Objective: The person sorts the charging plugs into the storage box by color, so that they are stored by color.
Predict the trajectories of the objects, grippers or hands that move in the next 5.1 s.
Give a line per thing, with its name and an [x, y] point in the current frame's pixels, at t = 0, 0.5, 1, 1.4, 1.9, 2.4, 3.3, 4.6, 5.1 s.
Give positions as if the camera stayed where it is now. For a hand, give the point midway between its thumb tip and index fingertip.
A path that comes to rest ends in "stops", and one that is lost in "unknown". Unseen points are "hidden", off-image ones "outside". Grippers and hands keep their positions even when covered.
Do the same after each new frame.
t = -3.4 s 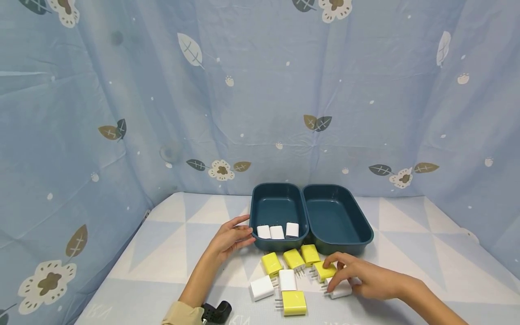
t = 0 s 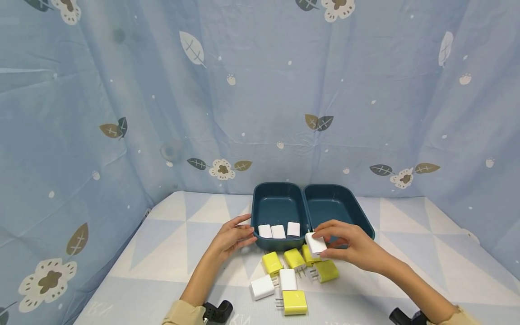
white charging plug: [315, 244] [300, 227] [287, 216] [280, 212] [270, 209] [267, 211] [266, 216] stops
right hand: [315, 248] [298, 230] [284, 220] [276, 215] [266, 211] [262, 213] [260, 223] [254, 296] [253, 291]

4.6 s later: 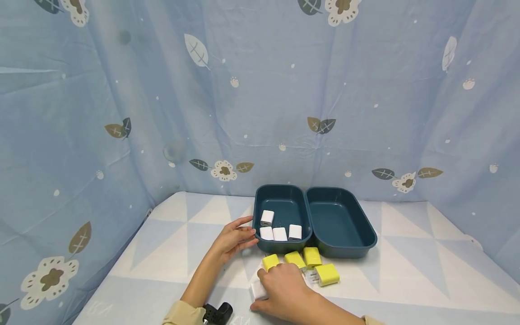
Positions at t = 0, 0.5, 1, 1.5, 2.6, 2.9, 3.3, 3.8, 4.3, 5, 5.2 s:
white charging plug: [258, 290] [256, 288] [258, 280] [269, 269] [283, 264] [284, 262] [287, 258] [292, 247] [291, 228] [286, 214] [285, 213]
right hand: [255, 298] [253, 293] [253, 283] [264, 270] [278, 268] [280, 267] [282, 262] [289, 250] [287, 231] [282, 218] [282, 217]

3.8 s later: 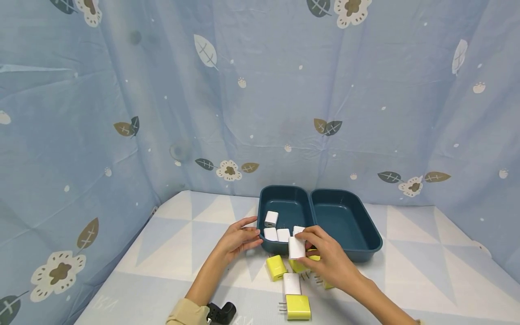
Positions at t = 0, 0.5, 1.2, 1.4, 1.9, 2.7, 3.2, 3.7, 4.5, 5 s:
white charging plug: [297, 248] [296, 229] [291, 215] [290, 214] [286, 216] [283, 220] stops
right hand: [294, 251] [292, 232] [287, 219] [286, 217] [282, 218] [281, 221] [285, 224] [287, 259] [288, 290] [287, 292]

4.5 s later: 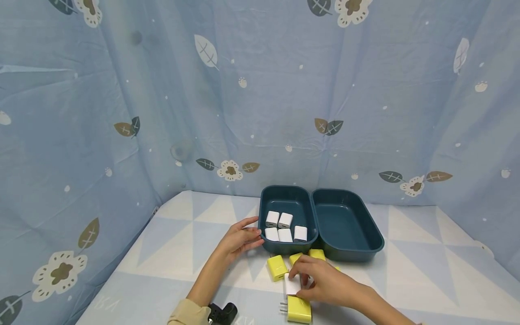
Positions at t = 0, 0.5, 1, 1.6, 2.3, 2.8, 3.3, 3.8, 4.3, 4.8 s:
white charging plug: [292, 284] [292, 284] [294, 286] [302, 279] [313, 260] [314, 235] [308, 218] [304, 210] [302, 209] [299, 217]
right hand: [288, 290] [288, 292] [290, 292] [297, 286] [310, 267] [312, 240] [306, 222] [300, 212] stops

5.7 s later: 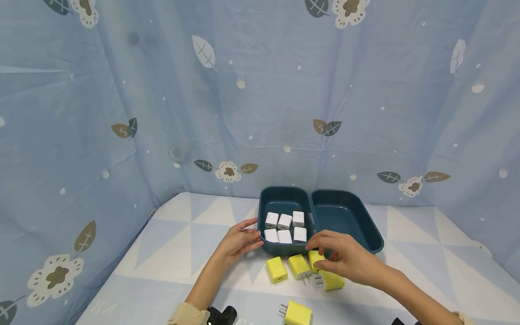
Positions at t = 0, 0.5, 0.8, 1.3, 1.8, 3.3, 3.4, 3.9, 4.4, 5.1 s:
yellow charging plug: [298, 314] [298, 314] [298, 315] [297, 318] [297, 318] [302, 318] [305, 314] [333, 269] [343, 230] [337, 233]
right hand: [307, 260] [299, 318] outside outside outside outside [306, 321] [334, 275] [343, 235] [336, 235]

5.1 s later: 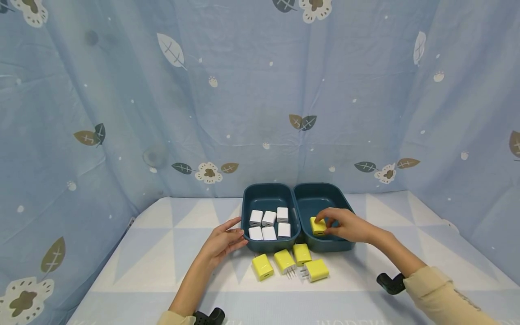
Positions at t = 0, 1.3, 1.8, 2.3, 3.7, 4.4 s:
yellow charging plug: [317, 270] [317, 270] [317, 270] [316, 271] [328, 266] [333, 239]
right hand: [318, 228] [315, 236] [316, 272] [316, 278] [326, 271] [329, 241]

